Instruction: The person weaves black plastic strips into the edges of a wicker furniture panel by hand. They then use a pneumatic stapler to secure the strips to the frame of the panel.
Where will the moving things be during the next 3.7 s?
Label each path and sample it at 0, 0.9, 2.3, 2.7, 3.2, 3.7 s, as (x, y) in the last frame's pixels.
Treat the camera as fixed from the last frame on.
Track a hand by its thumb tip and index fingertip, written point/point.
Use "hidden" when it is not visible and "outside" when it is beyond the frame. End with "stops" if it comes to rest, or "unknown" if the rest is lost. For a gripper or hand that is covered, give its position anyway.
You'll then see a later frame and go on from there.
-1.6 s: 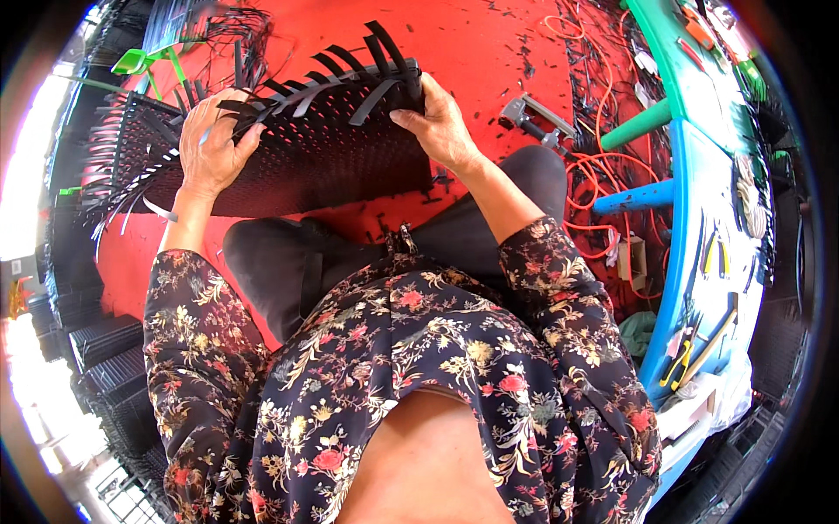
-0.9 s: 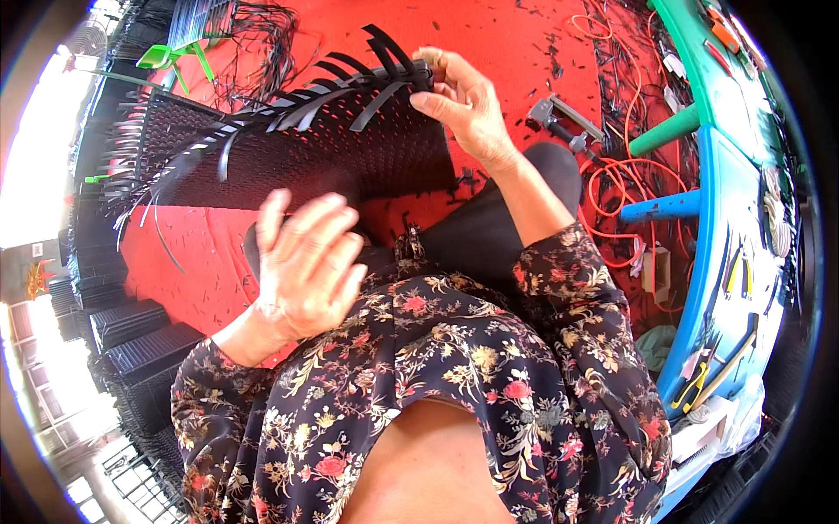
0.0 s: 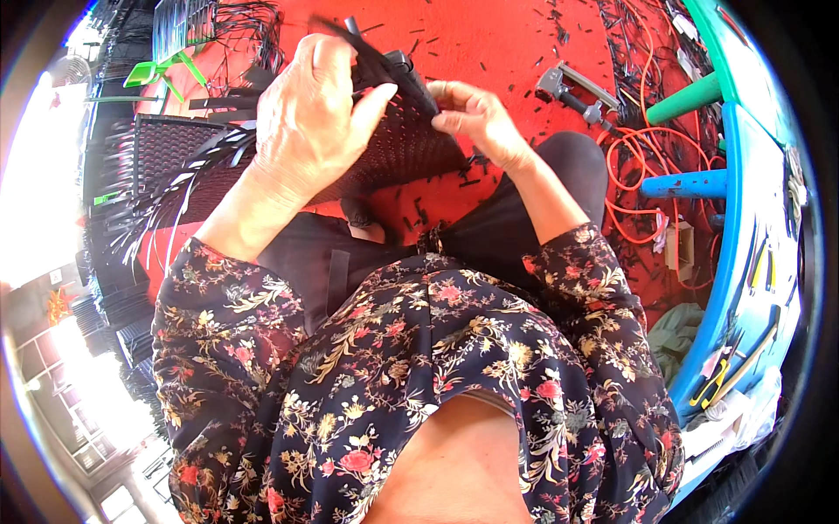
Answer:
black woven wicker furniture panel: (249, 157) (313, 170) (264, 190) (269, 172) (264, 189) (262, 177)
left hand: (385, 85)/(352, 57) (403, 83)/(391, 61) (484, 140)/(459, 118) (476, 122)/(451, 106) (481, 123)/(473, 119) (532, 134)/(519, 131)
right hand: (431, 120)/(421, 95) (398, 69)/(387, 57) (504, 43)/(516, 93) (503, 193)/(514, 141) (490, 143)/(487, 170) (515, 107)/(565, 161)

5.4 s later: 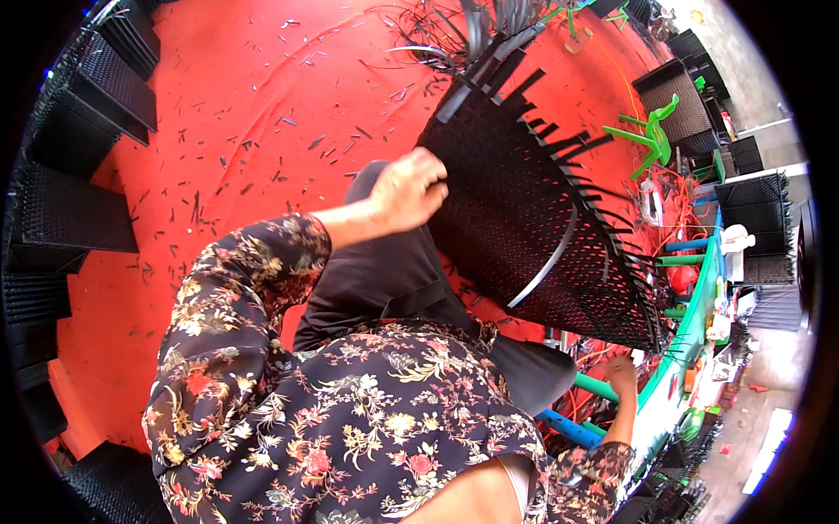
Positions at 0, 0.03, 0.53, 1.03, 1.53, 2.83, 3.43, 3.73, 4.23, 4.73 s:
black woven wicker furniture panel: (524, 216) (525, 209) (565, 233) (570, 252) (568, 253) (566, 205) (552, 229) (553, 216) (551, 210) (544, 231)
left hand: (441, 189)/(440, 179) (441, 177)/(440, 164) (534, 179)/(523, 111) (562, 210)/(536, 141) (551, 293)/(562, 227) (642, 314)/(643, 285) (619, 372)/(632, 315) (614, 347)/(628, 306) (632, 316)/(629, 292) (630, 337)/(635, 317)
right hand: (602, 366)/(609, 369) (599, 370)/(604, 369) (658, 152)/(643, 145) (597, 209)/(591, 185) (622, 275)/(619, 257) (670, 293)/(645, 308) (691, 347)/(676, 368) (698, 321)/(683, 314) (549, 374)/(544, 352) (601, 370)/(605, 379)

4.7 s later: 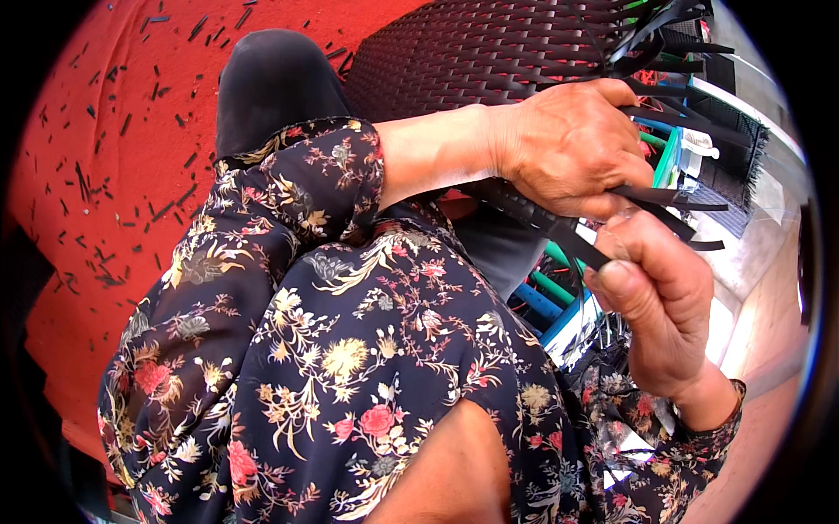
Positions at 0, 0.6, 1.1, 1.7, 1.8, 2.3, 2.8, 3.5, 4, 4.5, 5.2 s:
black woven wicker furniture panel: (498, 65) (511, 58) (542, 131) (543, 111) (544, 116) (531, 108) (540, 65) (489, 116) (483, 110) (487, 115) (478, 128)
left hand: (616, 212)/(622, 188) (592, 183)/(611, 165) (535, 173)/(590, 74) (501, 148)/(527, 145) (498, 148)/(529, 146) (498, 161)/(518, 154) (509, 132)/(542, 121) (455, 105)/(477, 95) (445, 93)/(458, 82) (452, 101)/(471, 90) (441, 116)/(464, 105)
right hand: (604, 266)/(601, 273) (673, 268)/(647, 254) (622, 264)/(638, 231) (698, 132)/(684, 103) (595, 152)/(590, 128) (555, 173)/(560, 157) (539, 155)/(554, 143) (525, 141)/(535, 132) (521, 128)/(530, 117) (528, 137)/(534, 130) (512, 151)/(530, 145)

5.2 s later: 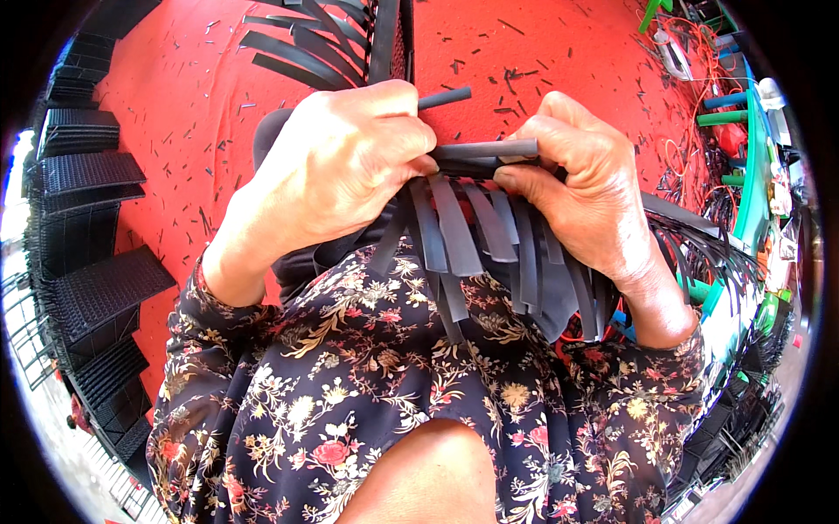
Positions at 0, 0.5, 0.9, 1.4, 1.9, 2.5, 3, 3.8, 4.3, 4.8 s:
black woven wicker furniture panel: (452, 164) (452, 167) (450, 154) (449, 156) (401, 139) (453, 117) (477, 112) (492, 103) stops
left hand: (408, 164)/(421, 146) (404, 159)/(419, 145) (415, 160)/(418, 142) (407, 155)/(419, 136) (356, 169)/(359, 147) (425, 192)/(413, 143) (389, 182)/(381, 154) (436, 238)/(436, 218) (460, 229)/(440, 192) (479, 256)/(483, 236)
right hand: (510, 175)/(526, 162) (530, 165)/(534, 135) (501, 163)/(485, 141) (508, 167)/(495, 156) (530, 170)/(520, 158) (580, 190)/(592, 179) (618, 211)/(624, 194) (640, 244)/(647, 225) (650, 239)/(649, 212) (634, 227)/(636, 209)

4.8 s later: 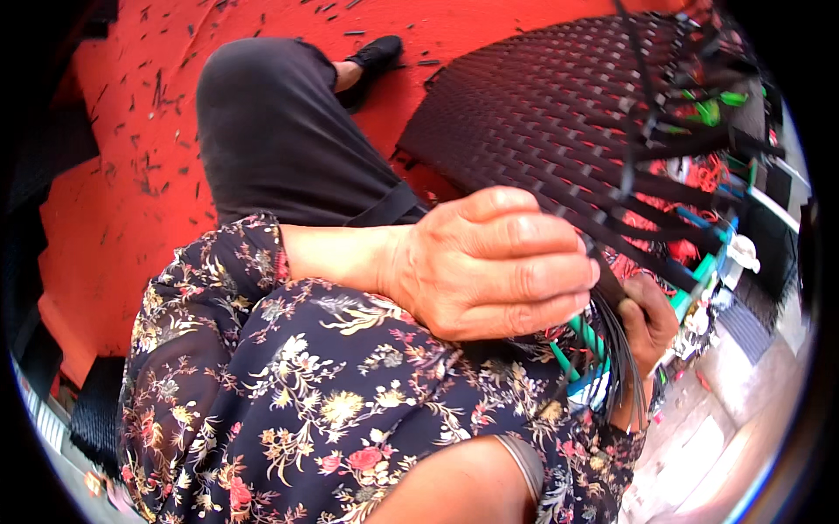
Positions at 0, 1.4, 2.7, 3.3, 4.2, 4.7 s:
black woven wicker furniture panel: (564, 138) (567, 133) (582, 180) (595, 194) (569, 143) (574, 140)
left hand: (543, 293)/(566, 285) (573, 314)/(590, 309) (567, 329)/(595, 339) (537, 323)/(578, 300) (555, 315)/(581, 280) (571, 335)/(598, 319)
right hand: (616, 304)/(622, 292) (648, 428)/(637, 383) (565, 498)/(608, 459) (683, 351)/(641, 338) (589, 382)/(681, 329) (581, 425)/(600, 407)

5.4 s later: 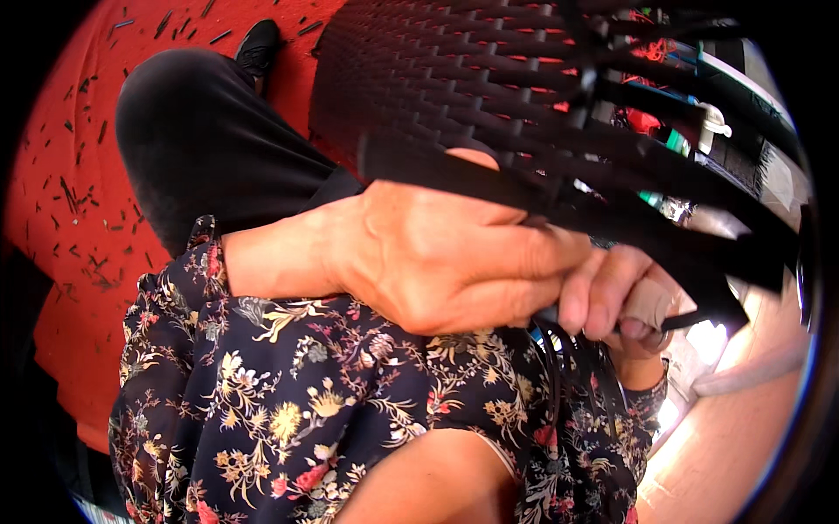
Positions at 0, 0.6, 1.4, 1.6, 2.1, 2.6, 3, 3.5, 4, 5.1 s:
black woven wicker furniture panel: (472, 92) (466, 49) (532, 85) (534, 50) (567, 43) (535, 146) (506, 132) (500, 129) (488, 123) (430, 103)
left hand: (525, 282)/(539, 265) (539, 283)/(554, 251) (535, 280)/(564, 255) (519, 255)/(553, 200) (505, 198)/(537, 152) (459, 160)/(490, 122) (459, 147)/(488, 111) (467, 137)/(482, 97) (444, 138)/(473, 104) (477, 89)/(531, 63)
right hand: (663, 338)/(635, 333) (601, 386)/(586, 374) (683, 379)/(675, 394) (714, 319)/(699, 326) (682, 221)/(676, 217) (622, 191)/(606, 163) (571, 185)/(581, 142) (562, 174)/(569, 156) (544, 166)/(555, 155) (518, 142)/(525, 120)

